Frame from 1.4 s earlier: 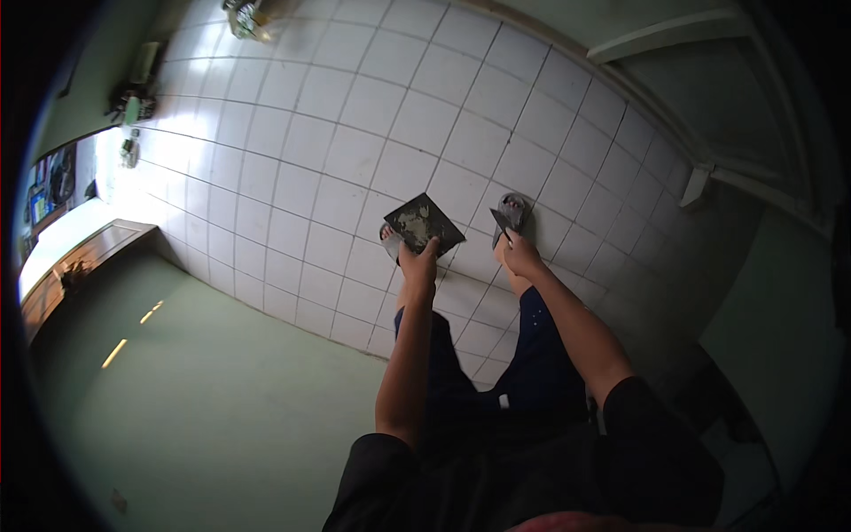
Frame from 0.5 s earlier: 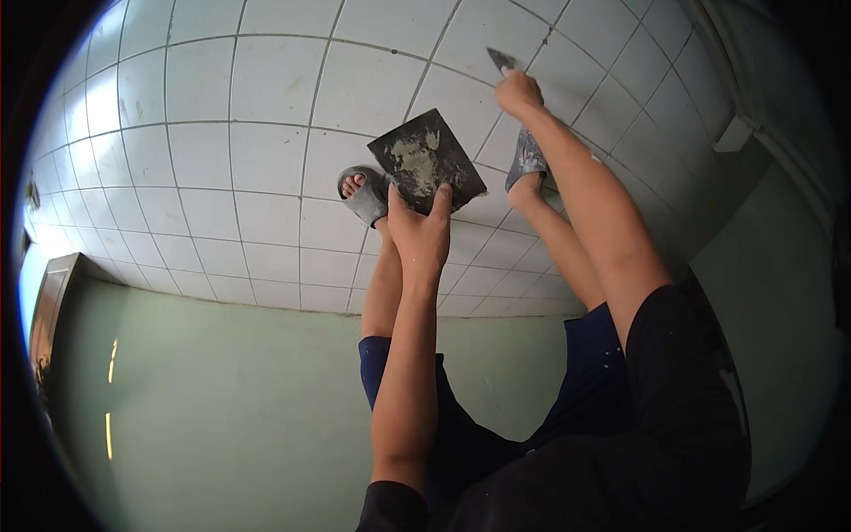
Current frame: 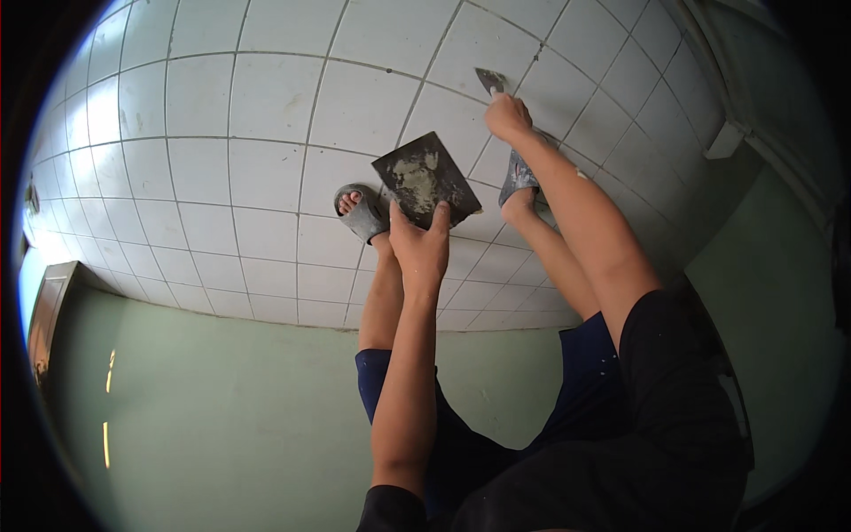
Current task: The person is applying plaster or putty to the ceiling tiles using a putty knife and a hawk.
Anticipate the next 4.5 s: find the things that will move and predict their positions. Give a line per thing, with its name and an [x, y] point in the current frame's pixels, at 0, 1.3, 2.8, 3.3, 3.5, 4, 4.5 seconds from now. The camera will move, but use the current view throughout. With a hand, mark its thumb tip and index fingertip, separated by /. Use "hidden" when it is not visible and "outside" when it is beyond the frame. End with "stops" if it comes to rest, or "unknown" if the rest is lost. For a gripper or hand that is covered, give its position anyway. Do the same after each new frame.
dark square putty plate (hawk): [425, 181] [427, 187] [418, 189] [427, 183] [424, 185] [348, 222] [294, 275]
putty knife: [492, 84] [501, 92] [477, 39] [476, 79] [474, 45] [342, 104] [331, 142]
left hand: [444, 206]/[422, 193] [439, 212]/[419, 198] [437, 211]/[416, 202] [441, 210]/[419, 205] [444, 210]/[419, 205] [372, 242]/[358, 241] [309, 286]/[307, 286]
right hand: [496, 95]/[498, 92] [504, 110]/[506, 101] [475, 64]/[479, 43] [474, 102]/[475, 74] [481, 85]/[475, 54] [373, 125]/[354, 106] [349, 158]/[337, 137]

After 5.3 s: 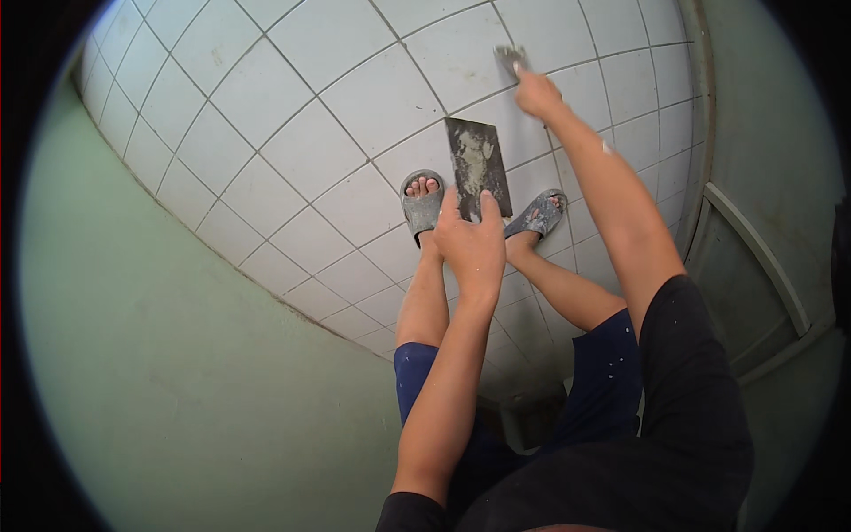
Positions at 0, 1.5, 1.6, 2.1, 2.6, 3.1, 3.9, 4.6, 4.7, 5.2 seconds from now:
dark square putty plate (hawk): [476, 166] [507, 174] [509, 173] [465, 179] [432, 193] [441, 187] [465, 179] [468, 183] [469, 187] [472, 197]
putty knife: [513, 64] [541, 64] [538, 60] [471, 98] [458, 111] [470, 108] [490, 90] [508, 170] [506, 153] [472, 116]
left hand: [484, 194]/[468, 187] [510, 201]/[503, 192] [509, 201]/[502, 192] [472, 200]/[464, 206] [443, 212]/[438, 218] [446, 211]/[444, 218] [473, 198]/[465, 207] [474, 199]/[467, 207] [473, 206]/[466, 213] [474, 219]/[465, 221]
right hand: [525, 96]/[519, 74] [550, 97]/[547, 75] [546, 88]/[543, 66] [485, 124]/[479, 102] [470, 129]/[465, 112] [477, 127]/[477, 105] [485, 109]/[485, 114] [509, 198]/[511, 171] [508, 187]/[510, 157] [481, 148]/[478, 122]

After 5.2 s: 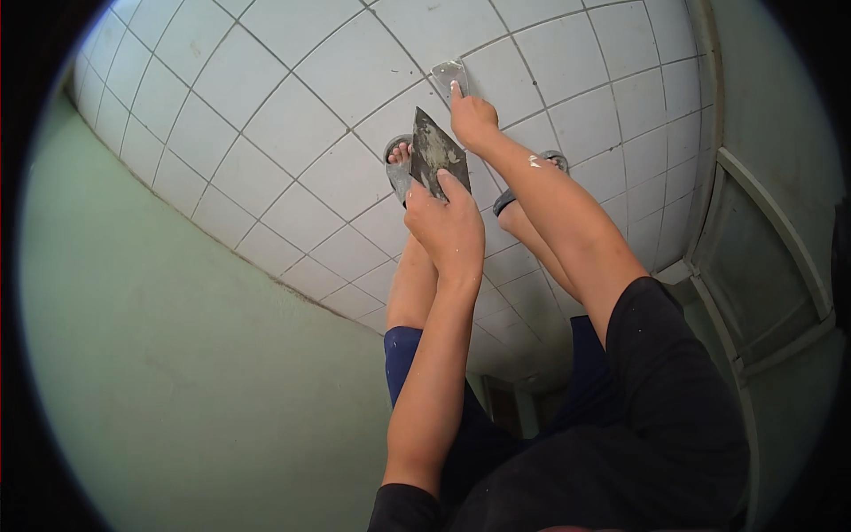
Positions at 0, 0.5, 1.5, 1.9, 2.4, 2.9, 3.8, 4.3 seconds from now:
dark square putty plate (hawk): [437, 154] [450, 164] [458, 170] [467, 167] [497, 174] [513, 178] [538, 191] [561, 195]
putty knife: [452, 80] [494, 107] [468, 136] [470, 150] [488, 165] [540, 154] [546, 158] [578, 153]
left hand: [439, 177]/[433, 182] [457, 183]/[449, 189] [462, 183]/[457, 184] [469, 184]/[468, 189] [496, 190]/[489, 191] [510, 200]/[502, 201] [538, 208]/[526, 209] [558, 214]/[546, 216]
right hand: [464, 112]/[460, 86] [488, 136]/[497, 111] [454, 158]/[469, 139] [465, 171]/[483, 147] [475, 188]/[492, 167] [516, 173]/[528, 158] [530, 177]/[538, 165] [563, 167]/[563, 160]

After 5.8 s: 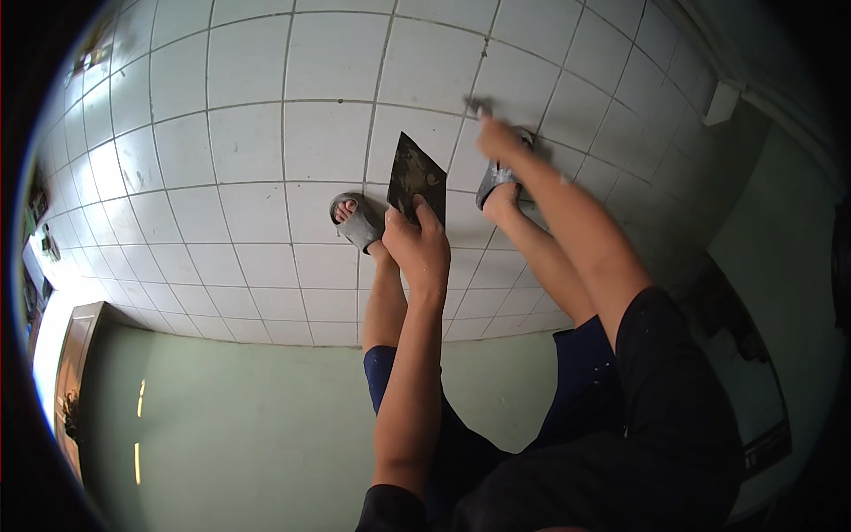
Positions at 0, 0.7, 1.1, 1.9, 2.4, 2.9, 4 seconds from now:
dark square putty plate (hawk): [416, 180] [382, 193] [366, 212] [334, 456] [379, 531] outside outside
putty knife: [480, 109] [426, 87] [415, 86] [470, 430] outside outside outside
left hand: [421, 199]/[420, 214] [389, 213]/[390, 217] [370, 230]/[371, 229] [337, 472]/[329, 444] outside/[373, 519] outside outside
right hand: [486, 132]/[483, 109] [434, 107]/[425, 80] [433, 114]/[426, 83] [516, 450]/[530, 424] outside/[515, 511] outside outside

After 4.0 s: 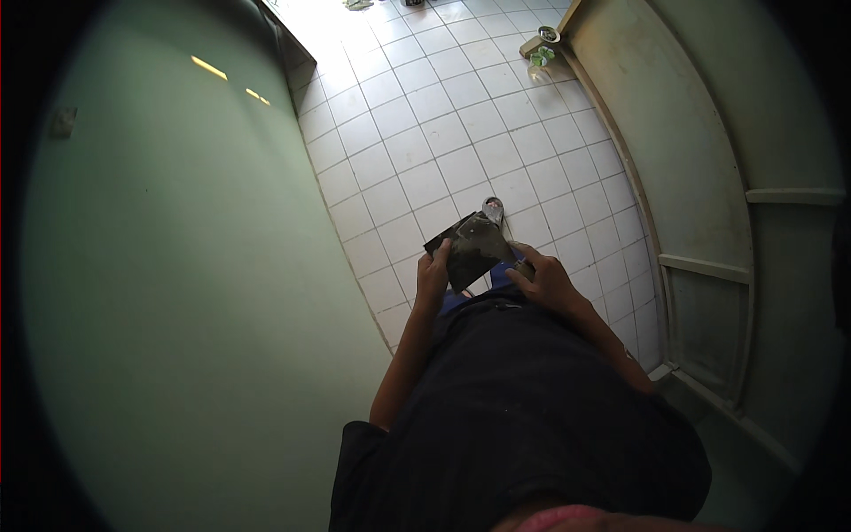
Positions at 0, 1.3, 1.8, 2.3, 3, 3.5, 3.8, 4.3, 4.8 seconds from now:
dark square putty plate (hawk): [463, 251] [316, 169] [312, 154] [328, 116] [259, 95] [240, 68] [232, 71] [240, 89] [236, 69]
putty knife: [492, 245] [421, 143] [406, 135] [421, 81] [343, 33] [322, 15] [320, 16] [315, 18] [321, 25]
left hand: [444, 241]/[457, 251] [296, 168]/[313, 174] [293, 151]/[310, 162] [310, 111]/[322, 126] [246, 92]/[257, 108] [229, 65]/[239, 78] [221, 71]/[230, 76] [229, 89]/[239, 95] [224, 69]/[234, 77]
right hand: [512, 274]/[515, 244] [436, 159]/[435, 151] [414, 153]/[419, 145] [430, 92]/[433, 89] [348, 34]/[353, 34] [325, 15]/[331, 16] [323, 16]/[328, 16] [319, 19]/[322, 18] [325, 25]/[328, 25]

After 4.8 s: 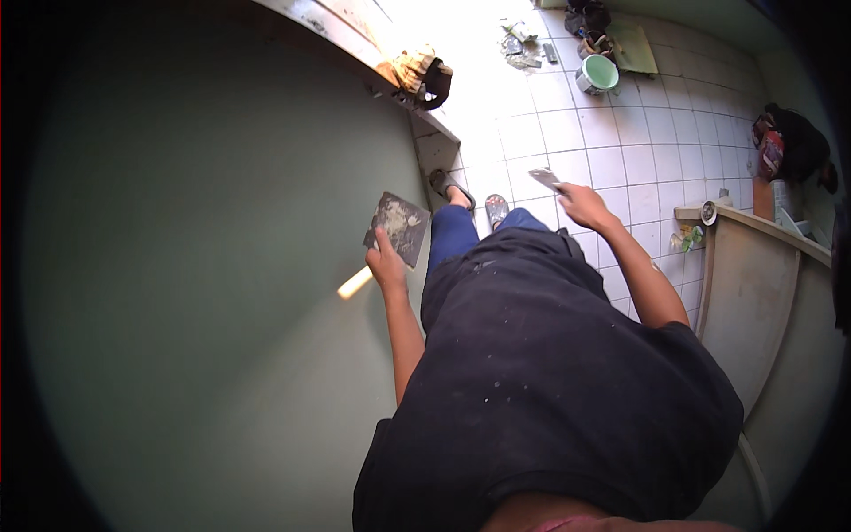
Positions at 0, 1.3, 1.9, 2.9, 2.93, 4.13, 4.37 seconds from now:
dark square putty plate (hawk): [399, 227] [418, 266] [416, 258] [410, 257] [409, 256] [412, 246] [418, 238]
putty knife: [549, 182] [417, 271] [419, 265] [411, 263] [411, 263] [411, 252] [417, 242]
brown rag: [419, 77] [419, 77] [429, 69] [420, 82] [419, 83] [465, 79] [515, 111]
left hand: [376, 226]/[392, 235] [415, 267]/[411, 260] [413, 262]/[406, 258] [406, 260]/[400, 258] [405, 260]/[400, 257] [407, 248]/[404, 246] [415, 239]/[412, 236]
right hand: [562, 198]/[558, 187] [417, 244]/[419, 225] [438, 44]/[424, 44] [441, 112]/[430, 100] [441, 113]/[430, 99] [485, 50]/[484, 49] [524, 86]/[525, 88]

